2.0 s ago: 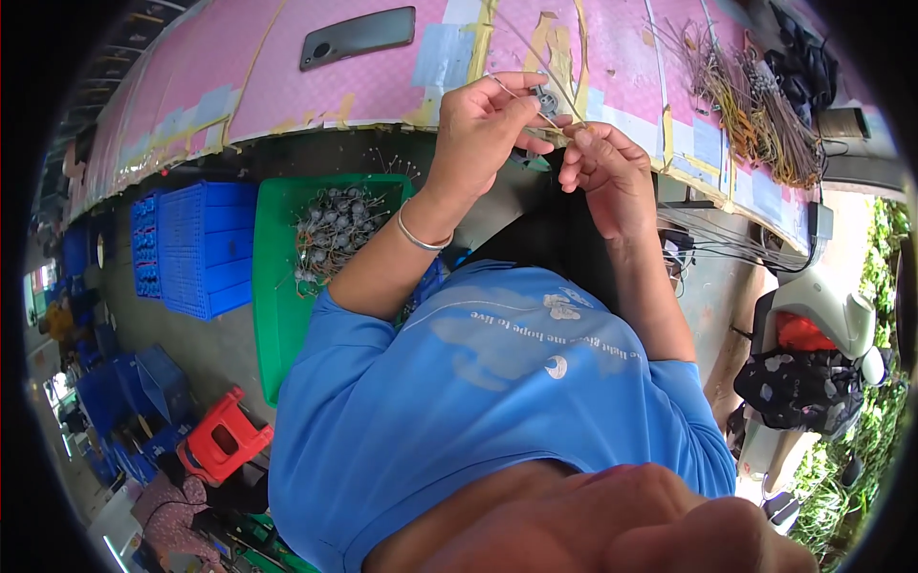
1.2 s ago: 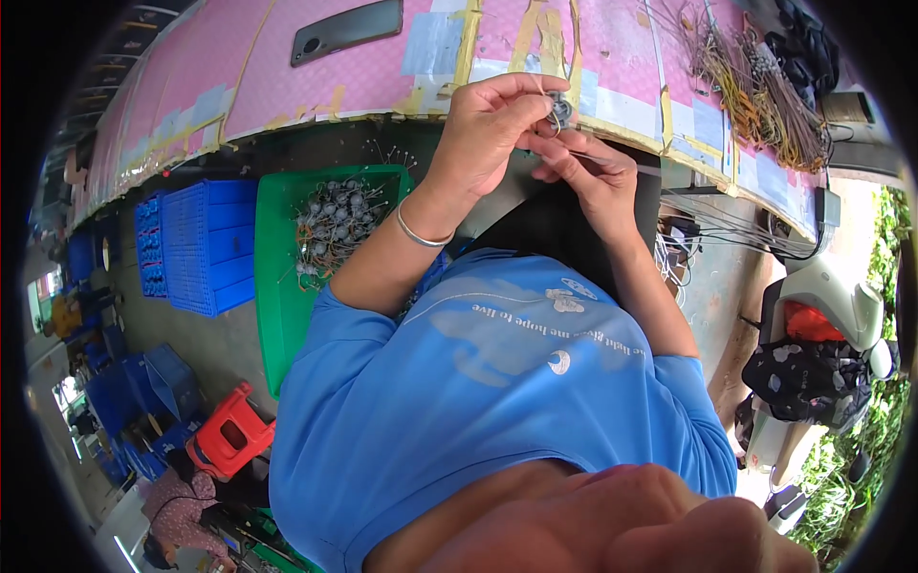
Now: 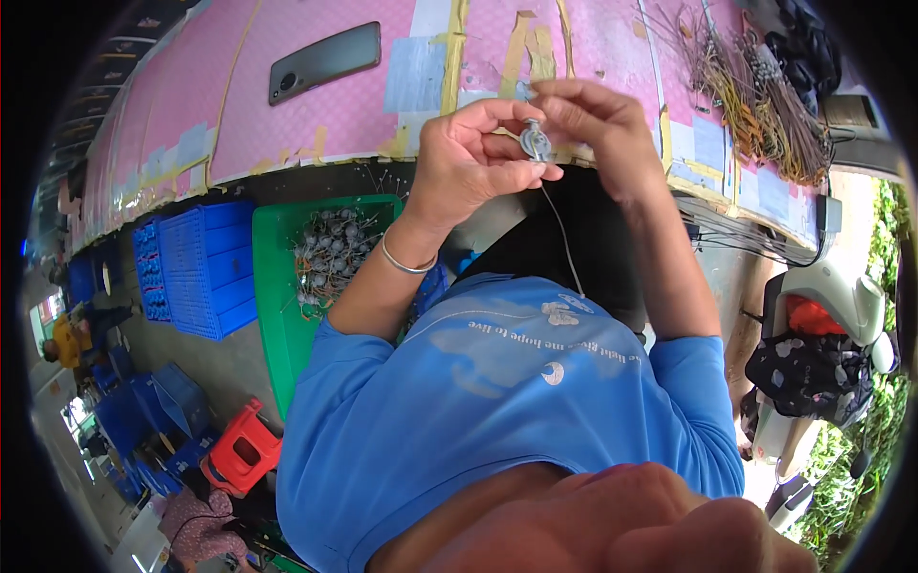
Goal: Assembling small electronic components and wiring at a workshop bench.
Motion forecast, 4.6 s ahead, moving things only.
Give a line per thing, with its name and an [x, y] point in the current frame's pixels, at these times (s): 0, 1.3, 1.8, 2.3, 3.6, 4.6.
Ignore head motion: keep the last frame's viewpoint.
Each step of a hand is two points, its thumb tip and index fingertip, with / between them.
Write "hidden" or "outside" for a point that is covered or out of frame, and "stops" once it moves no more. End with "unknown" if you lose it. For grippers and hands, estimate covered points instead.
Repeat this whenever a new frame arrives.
grey plastic housing half: [535, 142] [483, 130] [522, 157] [535, 157] [541, 219] hidden
thin wire with orange end: [551, 203] [544, 169] [580, 162] hidden [584, 220] hidden
grey plastic dome cap: hidden [517, 74] [535, 153] [548, 154] [545, 214] hidden
left hand: [537, 168]/[539, 119] [494, 158]/[480, 107] [523, 177]/[518, 132] [541, 171]/[542, 141] [535, 226]/[530, 197] [313, 260]/[299, 239]
right hand: [557, 97]/[544, 85] [526, 87]/[519, 60] [550, 171]/[542, 145] [555, 166]/[552, 148] [562, 228]/[551, 192] [564, 168]/[547, 150]

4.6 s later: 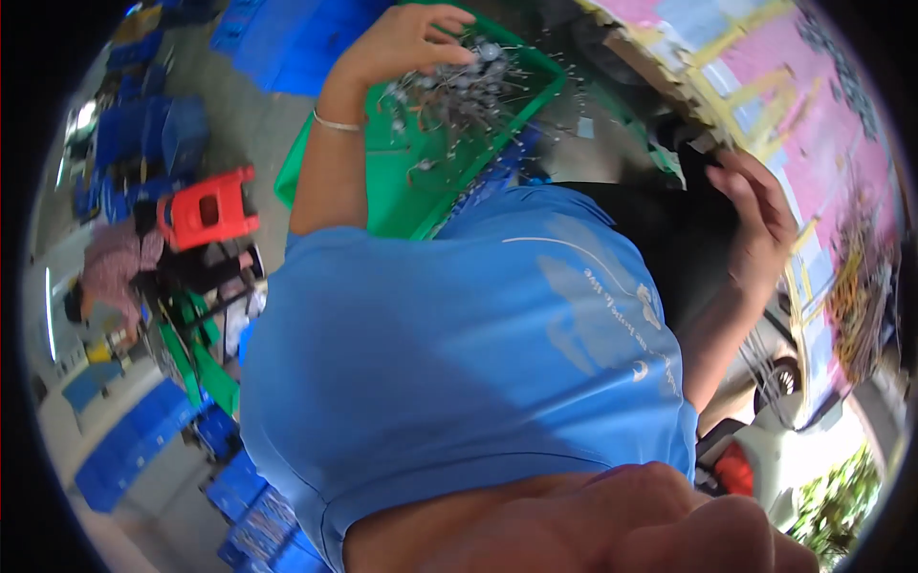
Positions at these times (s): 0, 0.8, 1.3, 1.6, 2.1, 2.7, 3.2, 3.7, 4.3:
grey plastic housing half: hidden hidden hidden hidden hidden [759, 163] [760, 154] [751, 166] [742, 200]
thin wire with orange end: hidden hidden hidden [847, 203] [762, 130] [760, 182] [752, 180] [731, 174] [747, 192]
right hand: [745, 183]/[743, 160] [857, 298]/[861, 293] [832, 269]/[840, 263] [845, 228]/[852, 227] [749, 157]/[756, 145] [752, 203]/[754, 187] [746, 198]/[751, 185] [737, 191]/[726, 175] [778, 196]/[769, 184]

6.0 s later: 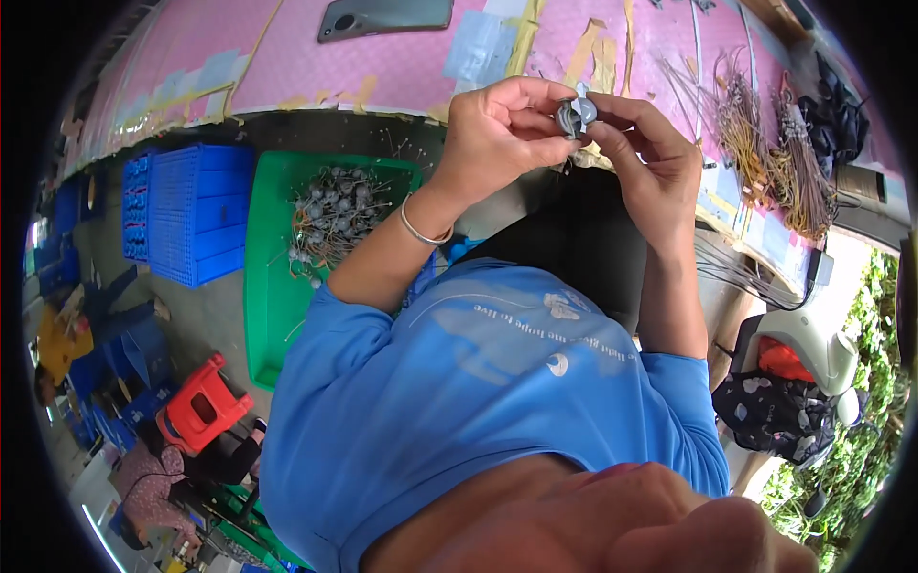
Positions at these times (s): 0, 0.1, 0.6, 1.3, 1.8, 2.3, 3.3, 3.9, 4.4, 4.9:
grey plastic housing half: [568, 120] [575, 137] [584, 155] [638, 146] [624, 152] [623, 171] [362, 198] [316, 310] hidden hidden
grey plastic dome cap: [584, 109] [589, 130] [595, 154] [641, 139] [626, 148] [625, 167] [365, 196] [316, 308] hidden hidden
left hand: [572, 143]/[571, 96] [578, 159]/[578, 110] [587, 172]/[596, 144] [627, 180]/[639, 139] [616, 177]/[609, 148] [619, 201]/[608, 171] [380, 203]/[367, 203] [310, 322]/[306, 318] [379, 121]/[379, 101] outside
right hand: [599, 127]/[595, 101] [604, 149]/[596, 124] [602, 168]/[600, 149] [658, 139]/[628, 118] [643, 158]/[636, 135] [640, 174]/[623, 146] [599, 159]/[586, 143] [713, 158]/[715, 143] [747, 149]/[746, 134] [735, 159]/[739, 147]

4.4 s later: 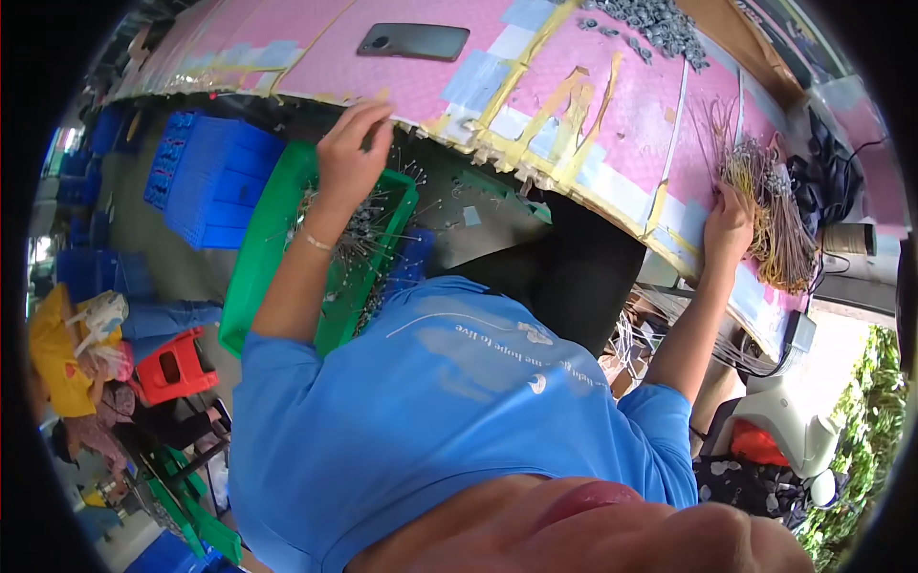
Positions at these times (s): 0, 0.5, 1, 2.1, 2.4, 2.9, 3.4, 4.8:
grey plastic housing half: hidden hidden hidden [540, 185] [555, 180] [579, 168] [568, 172] [466, 235]
thin wire with orange end: hidden hidden [714, 141] [677, 196] [632, 150] [578, 200] [556, 201] hidden
left hand: [383, 125]/[386, 108] outside [537, 24]/[544, 19] [546, 186]/[557, 172] [559, 190]/[572, 178] [572, 174]/[590, 159] [562, 161]/[580, 158] [459, 248]/[477, 222]
right hand: [722, 195]/[721, 180] [706, 201]/[710, 189] [719, 162]/[721, 152] [675, 185]/[688, 173] [603, 180]/[613, 158] [573, 217]/[576, 196] [573, 212]/[567, 204] [613, 109]/[610, 100]

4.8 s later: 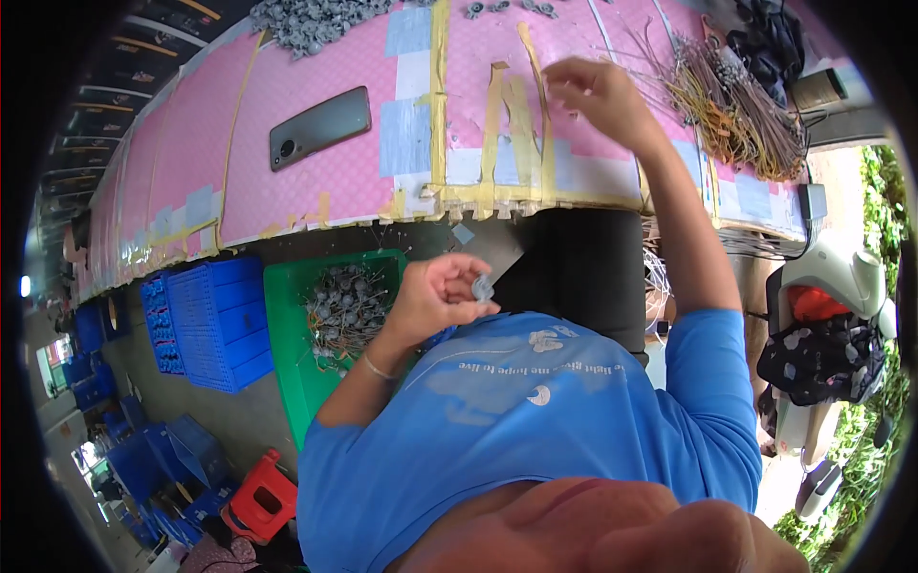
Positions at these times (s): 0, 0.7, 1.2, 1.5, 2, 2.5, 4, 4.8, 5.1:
grey plastic housing half: [482, 289] [504, 199] [523, 206] [533, 217] [536, 215] [561, 200] [466, 307] hidden hidden
grey plastic dome cap: hidden [552, 24] [536, 198] [546, 213] [545, 210] [567, 197] [466, 304] hidden hidden
left hand: [482, 307]/[485, 270] [511, 223]/[503, 176] [526, 228]/[516, 180] [536, 237]/[527, 193] [542, 226]/[543, 196] [560, 216]/[561, 172] [460, 329]/[446, 313] [338, 218]/[320, 194] [434, 2]/outside
right hand: [557, 87]/[548, 78] [563, 29]/[557, 21] [554, 211]/[543, 188] [562, 224]/[550, 203] [556, 217]/[548, 201] [580, 192]/[552, 179] [495, 264]/[471, 259] [683, 139]/[682, 118] [704, 130]/[706, 119]

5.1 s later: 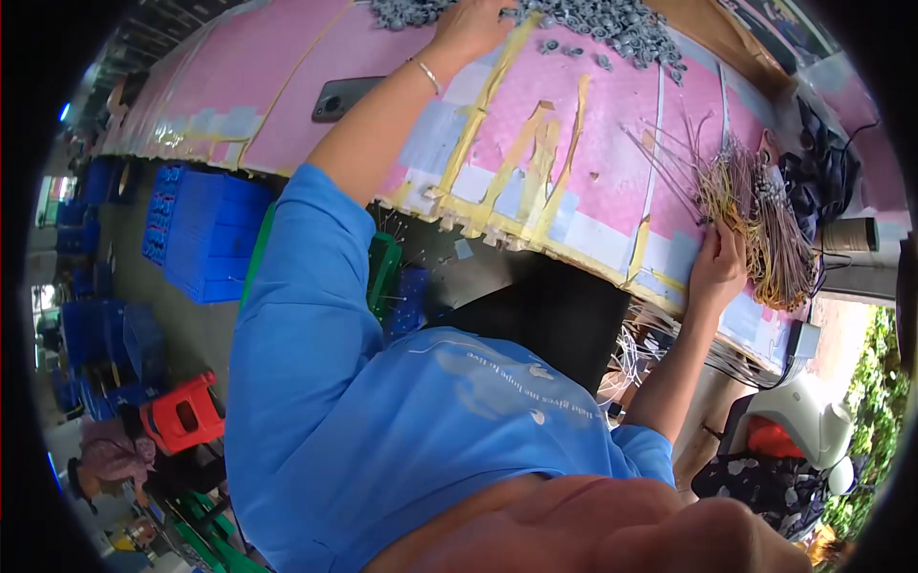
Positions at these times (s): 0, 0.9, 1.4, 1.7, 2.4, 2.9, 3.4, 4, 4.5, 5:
grey plastic housing half: hidden [542, 197] [528, 213] [526, 215] [548, 280] [547, 278] [537, 207] [547, 223] [523, 202] [528, 241]
thin wire with orange end: hidden [644, 231] [530, 230] [538, 246] [550, 320] [556, 333] [582, 270] [579, 266] [549, 240] hidden
grey plastic dome cap: hidden hidden hidden hidden hidden hidden hidden [644, 72] [576, 112] [540, 240]
left hand: [511, 26]/[505, 10] [547, 209]/[555, 187] [519, 228]/[536, 198] [518, 214]/[537, 198] [544, 264]/[564, 257] [541, 269]/[552, 258] [536, 233]/[548, 195] [542, 244]/[556, 210] [524, 224]/[529, 188] [526, 262]/[534, 225]
right hand: [714, 228]/[720, 218] [655, 223]/[657, 217] [540, 243]/[542, 239] [547, 258]/[560, 257] [575, 259]/[568, 254] [571, 242]/[557, 241] [590, 142]/[591, 125] [646, 75]/[643, 65] [584, 122]/[586, 106] [547, 254]/[548, 232]

